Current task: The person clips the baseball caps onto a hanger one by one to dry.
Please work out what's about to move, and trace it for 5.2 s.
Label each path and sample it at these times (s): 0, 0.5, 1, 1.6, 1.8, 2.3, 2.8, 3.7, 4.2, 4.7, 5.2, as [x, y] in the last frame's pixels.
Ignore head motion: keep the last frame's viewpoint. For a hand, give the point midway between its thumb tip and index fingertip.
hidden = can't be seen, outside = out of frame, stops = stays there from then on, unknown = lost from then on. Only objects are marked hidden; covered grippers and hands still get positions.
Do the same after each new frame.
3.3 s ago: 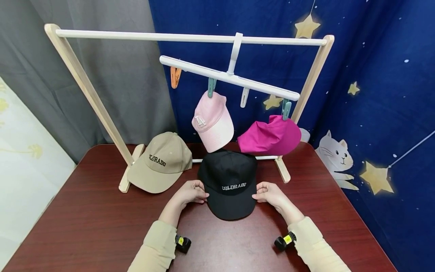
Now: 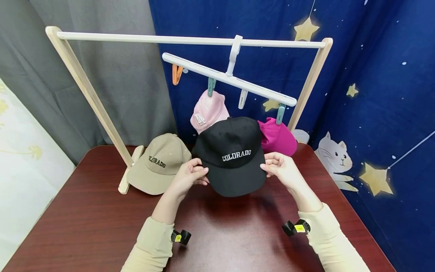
right hand: [258, 162] [258, 157] [256, 157] [255, 158] [255, 158] [256, 154] [255, 151] [258, 127] [253, 116] [251, 105] [247, 100]

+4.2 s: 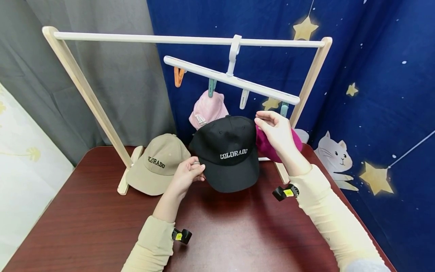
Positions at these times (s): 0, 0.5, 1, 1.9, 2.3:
right hand: [253, 116] [250, 105] [247, 100] [241, 93] [241, 93]

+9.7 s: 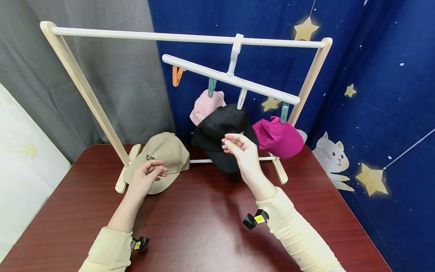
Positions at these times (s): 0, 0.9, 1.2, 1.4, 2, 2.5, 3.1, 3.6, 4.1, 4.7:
left hand: [159, 165] [137, 168] [130, 170] [127, 170] [123, 167] [123, 166] stops
right hand: [221, 139] [206, 158] [201, 163] [198, 166] [190, 171] [186, 174] [182, 176] [178, 178] [175, 177] [172, 175]

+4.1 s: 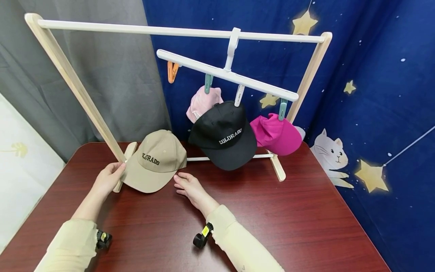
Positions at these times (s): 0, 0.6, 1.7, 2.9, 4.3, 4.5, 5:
left hand: [118, 164] [118, 162] [118, 165] [119, 173] [121, 179] [121, 180] [123, 182]

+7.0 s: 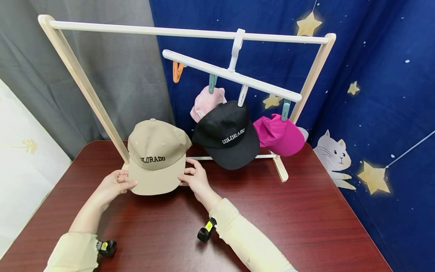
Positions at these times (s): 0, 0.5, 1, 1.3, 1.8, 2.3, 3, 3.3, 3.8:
beige Colorado baseball cap: [156, 156] [155, 152] [153, 146] [153, 142] [153, 135] [154, 131] [154, 127] [155, 125] [156, 122]
left hand: [129, 177] [127, 174] [126, 168] [125, 164] [124, 158] [123, 152] [125, 151] [126, 148] [129, 144]
right hand: [176, 168] [175, 164] [175, 159] [175, 155] [174, 150] [174, 145] [175, 142] [176, 141] [177, 138]

